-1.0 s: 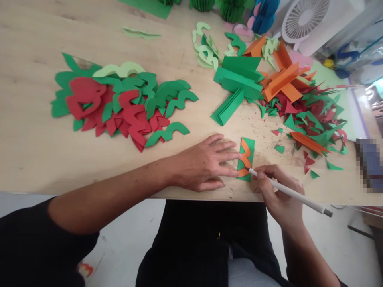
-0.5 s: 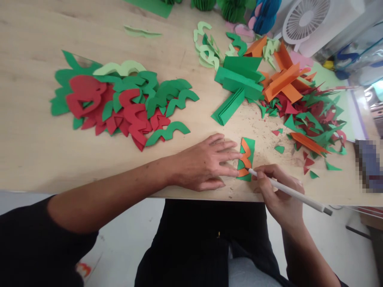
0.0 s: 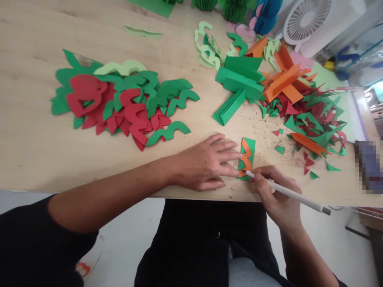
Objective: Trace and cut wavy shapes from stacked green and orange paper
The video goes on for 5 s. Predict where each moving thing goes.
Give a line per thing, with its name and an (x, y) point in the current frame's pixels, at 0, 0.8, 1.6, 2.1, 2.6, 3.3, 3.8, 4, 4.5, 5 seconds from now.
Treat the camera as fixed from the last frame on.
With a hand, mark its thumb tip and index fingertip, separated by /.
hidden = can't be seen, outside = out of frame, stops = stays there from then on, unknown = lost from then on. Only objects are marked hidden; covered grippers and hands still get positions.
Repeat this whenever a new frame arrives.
white pen: (287, 192) (289, 192) (285, 186) (311, 184) (288, 186) (282, 188) (280, 186) stops
orange wavy paper template: (246, 158) (246, 158) (246, 158) (246, 158) (246, 158) (247, 163) (247, 163) (248, 164) (247, 164) (250, 167)
left hand: (223, 183)/(238, 177) (223, 183)/(239, 177) (223, 182)/(238, 177) (223, 185)/(238, 178) (240, 167)/(242, 160) (240, 162)/(244, 162) (240, 162)/(244, 157) (241, 160)/(243, 160) (245, 161)/(244, 160) (244, 161)/(245, 165)
right hand: (255, 173)/(254, 181) (256, 173)/(254, 179) (254, 171)/(250, 177) (285, 164)/(274, 160) (275, 169)/(269, 160) (275, 173)/(268, 162) stops

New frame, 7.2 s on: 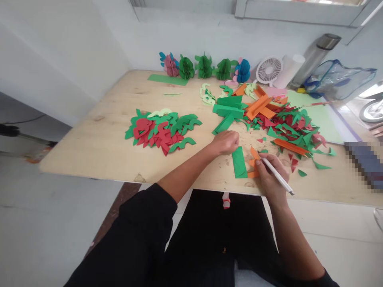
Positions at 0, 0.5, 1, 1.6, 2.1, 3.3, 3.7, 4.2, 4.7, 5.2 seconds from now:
white pen: (276, 175) (276, 175) (275, 176) (275, 177) (278, 176) (277, 169) (276, 169) (276, 169) (274, 171) (266, 147)
orange wavy paper template: (254, 163) (253, 163) (253, 164) (253, 165) (255, 163) (254, 159) (254, 159) (254, 159) (248, 162) (243, 146)
folded green paper strip: (239, 163) (226, 157) (197, 146) (196, 139) stops
folded green paper strip: hidden hidden hidden hidden hidden hidden hidden (243, 140) (222, 149) (227, 168)
stack of folded green paper: (224, 124) (224, 124) (224, 124) (224, 124) (237, 128) (247, 140) (247, 140) (248, 141) (243, 132) (243, 132)
left hand: (234, 146)/(236, 148) (220, 139)/(219, 141) (217, 129)/(215, 131) (219, 132)/(219, 127) (230, 136)/(231, 136) (244, 139)/(241, 141) (242, 139)/(240, 141) (238, 141)/(238, 145) (213, 149)/(212, 153) (224, 167)/(218, 172)
right hand: (257, 161)/(258, 157) (256, 160)/(258, 157) (256, 160)/(258, 157) (256, 162)/(258, 158) (258, 159)/(260, 156) (258, 155)/(258, 152) (257, 155)/(258, 152) (257, 156)/(259, 152) (250, 158)/(252, 153) (244, 143)/(245, 139)

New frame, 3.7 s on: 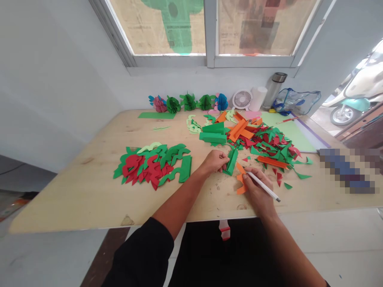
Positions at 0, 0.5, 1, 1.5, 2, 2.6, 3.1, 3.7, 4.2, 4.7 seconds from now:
white pen: (262, 186) (262, 185) (259, 188) (247, 166) (258, 202) (249, 195) (245, 196) (236, 196) (235, 199) (238, 198)
orange wavy paper template: (241, 179) (241, 178) (235, 183) (228, 169) (234, 197) (230, 190) (230, 190) (229, 188) (228, 187) (230, 190)
folded green paper strip: hidden (229, 161) (209, 175) (215, 193) (222, 197) (227, 190) stops
stack of folded green paper: (232, 162) (233, 162) (227, 154) stops
left hand: (228, 160)/(227, 163) (225, 163)/(226, 167) (201, 176)/(200, 181) (212, 193)/(208, 199) (212, 201)/(223, 197) (223, 196)/(220, 198) (226, 199)/(224, 201) (226, 199)/(224, 200) (225, 198)/(224, 199) (226, 193)/(226, 193)
right hand: (243, 175)/(244, 171) (243, 175)/(245, 171) (236, 178)/(238, 173) (228, 166)/(229, 162) (235, 191)/(236, 186) (231, 185)/(231, 181) (232, 185)/(231, 182) (233, 186)/(231, 181) (232, 189)/(228, 183) (233, 190)/(229, 183)

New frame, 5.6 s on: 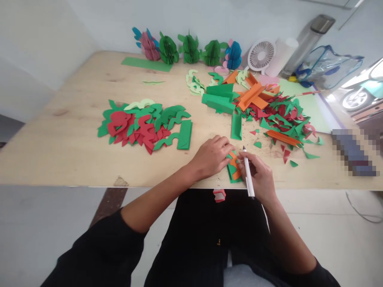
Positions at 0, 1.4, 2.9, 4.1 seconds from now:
white pen: (248, 174) (243, 168) (253, 181) (248, 184)
orange wavy paper template: (235, 165) (227, 161) (237, 160) (231, 163)
folded green paper strip: (234, 167) (222, 168) (234, 167) (230, 164)
left hand: (230, 159)/(233, 153) (221, 163)/(226, 164) (227, 157)/(231, 156) (220, 151)/(224, 155)
right hand: (240, 165)/(238, 157) (235, 160)/(233, 151) (243, 166)/(244, 164) (242, 170)/(239, 168)

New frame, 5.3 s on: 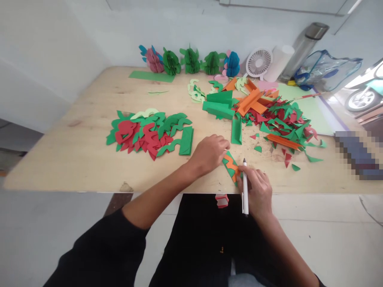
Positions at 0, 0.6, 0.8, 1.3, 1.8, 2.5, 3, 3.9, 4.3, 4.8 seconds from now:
white pen: (245, 188) (246, 188) (246, 188) (251, 191) (254, 195) (251, 193) stops
left hand: (225, 153)/(227, 155) (225, 172)/(229, 169) (226, 173)/(228, 173) (229, 175)/(230, 176) (230, 171)/(230, 174) (231, 171)/(232, 176) (228, 172)/(231, 176) (230, 178)/(230, 177) (233, 180)/(231, 182) (235, 181)/(235, 184)
right hand: (240, 176)/(237, 170) (240, 177)/(237, 170) (240, 177)/(237, 171) (244, 180)/(240, 173) (247, 185)/(242, 176) (248, 185)/(241, 174) stops

